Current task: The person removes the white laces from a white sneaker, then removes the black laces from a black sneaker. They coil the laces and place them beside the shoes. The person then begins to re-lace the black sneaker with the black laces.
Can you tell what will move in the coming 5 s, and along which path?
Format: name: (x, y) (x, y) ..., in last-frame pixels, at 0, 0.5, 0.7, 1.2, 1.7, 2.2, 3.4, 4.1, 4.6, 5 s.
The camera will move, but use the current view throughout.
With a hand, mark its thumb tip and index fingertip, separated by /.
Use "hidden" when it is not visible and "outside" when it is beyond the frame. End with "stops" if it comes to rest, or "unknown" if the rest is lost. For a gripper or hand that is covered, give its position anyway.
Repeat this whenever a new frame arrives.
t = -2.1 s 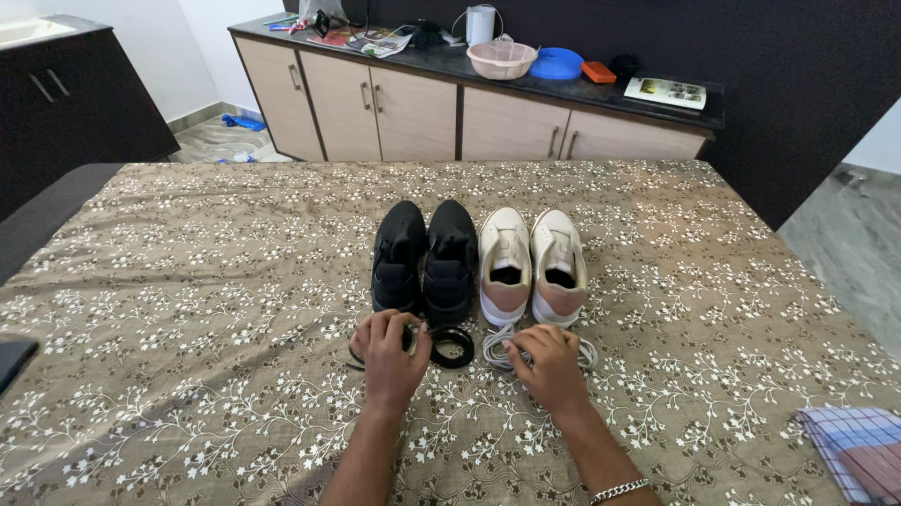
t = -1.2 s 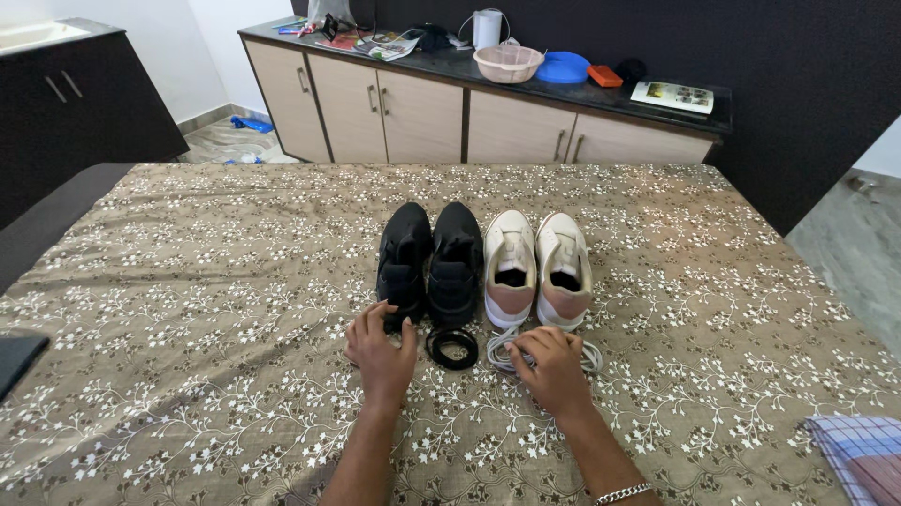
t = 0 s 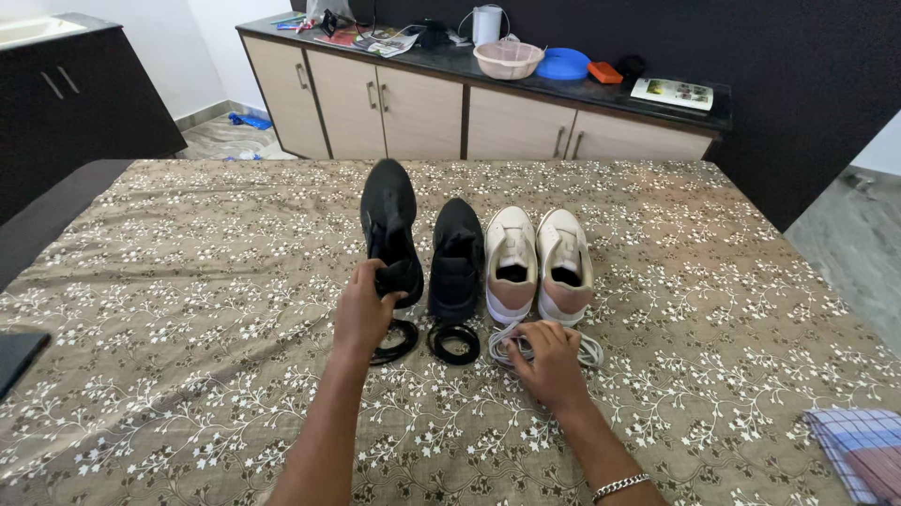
black sneaker: (390, 229) (454, 259) (471, 271) (493, 282) stops
black shoelace: (393, 342) (393, 342) (393, 342) (393, 342) (393, 342) (389, 339) (558, 405) (588, 440) (583, 426) (577, 424)
left hand: (404, 292)/(378, 264) (472, 357)/(454, 343) (474, 374)/(471, 363) (486, 387)/(495, 369) (457, 341)/(438, 340) (392, 329)/(382, 316) (510, 362)/(509, 348) (520, 352)/(526, 338) (506, 319)/(496, 292) (507, 303)/(510, 275)
right hand: (505, 345)/(515, 334) (530, 326)/(539, 316) (543, 322)/(541, 322) (536, 327)/(532, 322) (535, 329)/(533, 323) (543, 324)/(536, 323) (552, 376)/(546, 380) (573, 349)/(561, 310) (607, 296)/(596, 290) (537, 283)/(537, 278)

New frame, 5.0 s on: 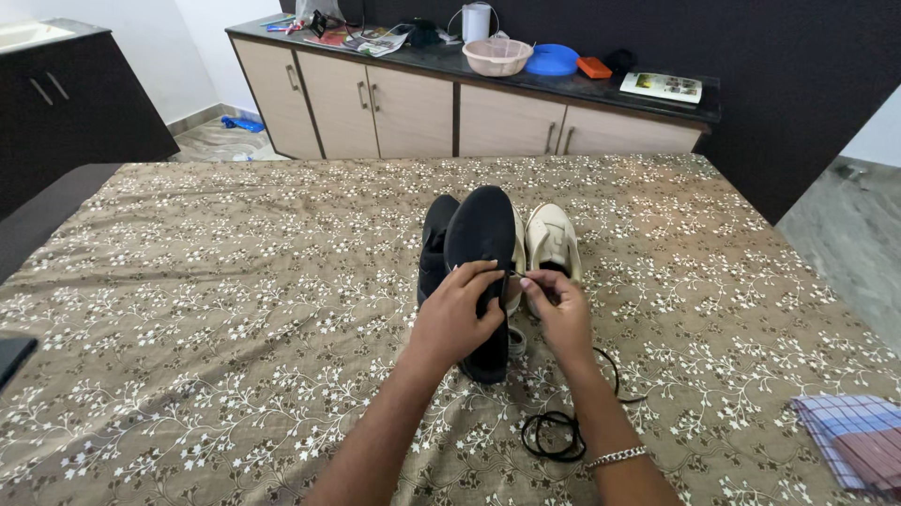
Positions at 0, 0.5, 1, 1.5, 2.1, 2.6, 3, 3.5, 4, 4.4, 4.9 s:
black shoelace: (566, 422) (572, 412) (574, 413) (579, 407) (580, 408) (576, 406) (575, 403) (577, 403) (578, 406) (577, 405) (579, 397)
left hand: (496, 302)/(498, 274) (495, 293)/(497, 278) (497, 292)/(505, 272) (499, 284)/(499, 274) (483, 276)/(481, 271) (414, 275)/(414, 270) (448, 296)/(452, 292) (476, 298)/(450, 269) (436, 295)/(423, 281) (435, 295)/(422, 279) (445, 284)/(418, 269)
right hand: (527, 282)/(526, 277) (524, 286)/(530, 287) (526, 283)/(543, 289) (507, 295)/(517, 274) (499, 300)/(508, 271) (502, 298)/(507, 271) (481, 302)/(484, 271) (481, 283)/(479, 274) (463, 287)/(462, 274) (459, 287)/(461, 277) (458, 289)/(466, 269)

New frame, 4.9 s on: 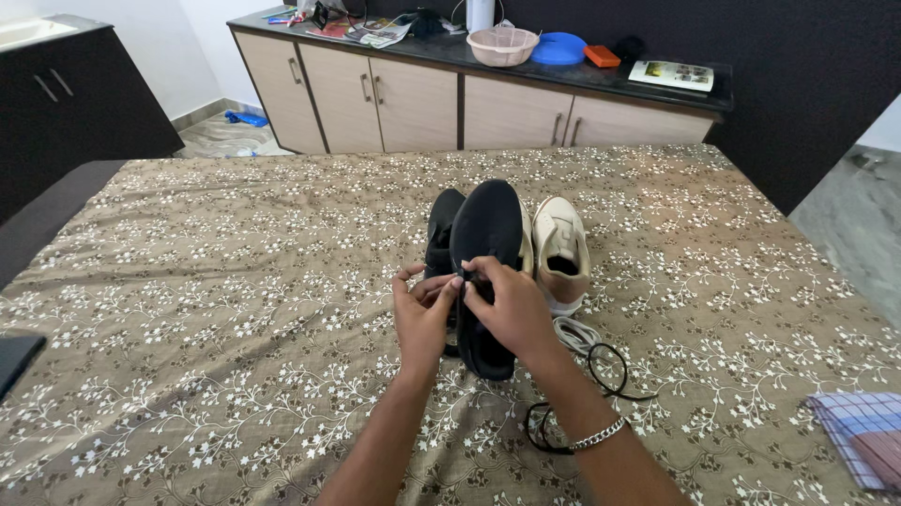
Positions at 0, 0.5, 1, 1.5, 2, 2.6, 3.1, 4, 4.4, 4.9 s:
black shoelace: (588, 396) (597, 394) (596, 393) (596, 390) (598, 389) (599, 384) (596, 380) (596, 377) stops
left hand: (452, 280)/(425, 265) (409, 280)/(398, 281) (442, 284)/(438, 286) (462, 283)/(460, 289) (444, 298)/(445, 296) (426, 300)/(431, 295) (409, 296)/(418, 293) (447, 292)/(439, 291) (458, 285)/(456, 284) (439, 307)/(444, 300)
right hand: (465, 286)/(472, 265) (464, 298)/(473, 268) (503, 298)/(523, 310) (510, 307)/(523, 292) (513, 307)/(523, 292) (512, 309)/(519, 287) (507, 314)/(517, 287) (506, 314)/(520, 285) (512, 314)/(523, 280) (513, 312)/(531, 278)

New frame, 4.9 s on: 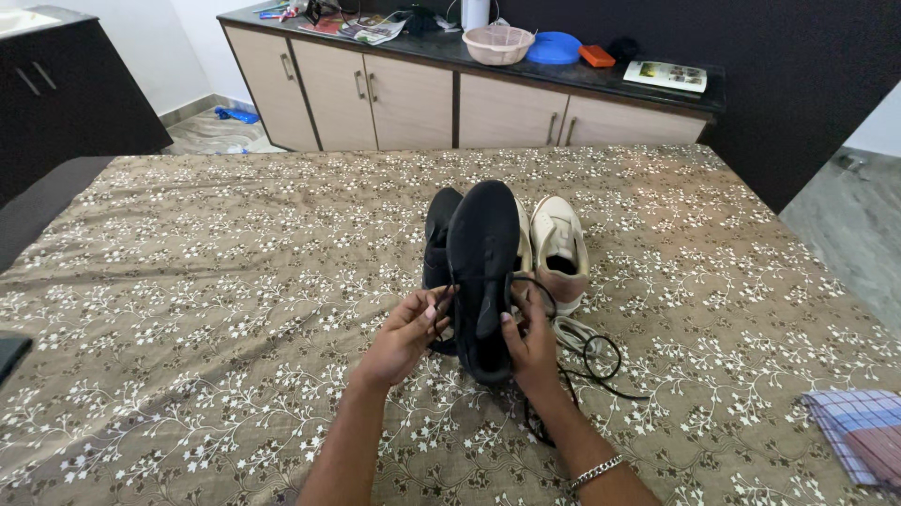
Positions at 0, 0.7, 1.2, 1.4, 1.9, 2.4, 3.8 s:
black shoelace: (586, 375) (585, 375) (584, 375) (584, 377) (583, 375) (580, 371) (659, 337)
left hand: (430, 310)/(436, 303) (425, 291)/(433, 297) (433, 286)/(425, 291) (459, 286)/(449, 282) (436, 271)/(436, 283) (397, 272)/(408, 286) (411, 298)/(408, 293)
right hand: (506, 315)/(523, 280) (512, 312)/(516, 283) (507, 314)/(516, 282) (510, 314)/(514, 284) (524, 306)/(522, 283) (519, 310)/(521, 282) (585, 286)/(587, 305)

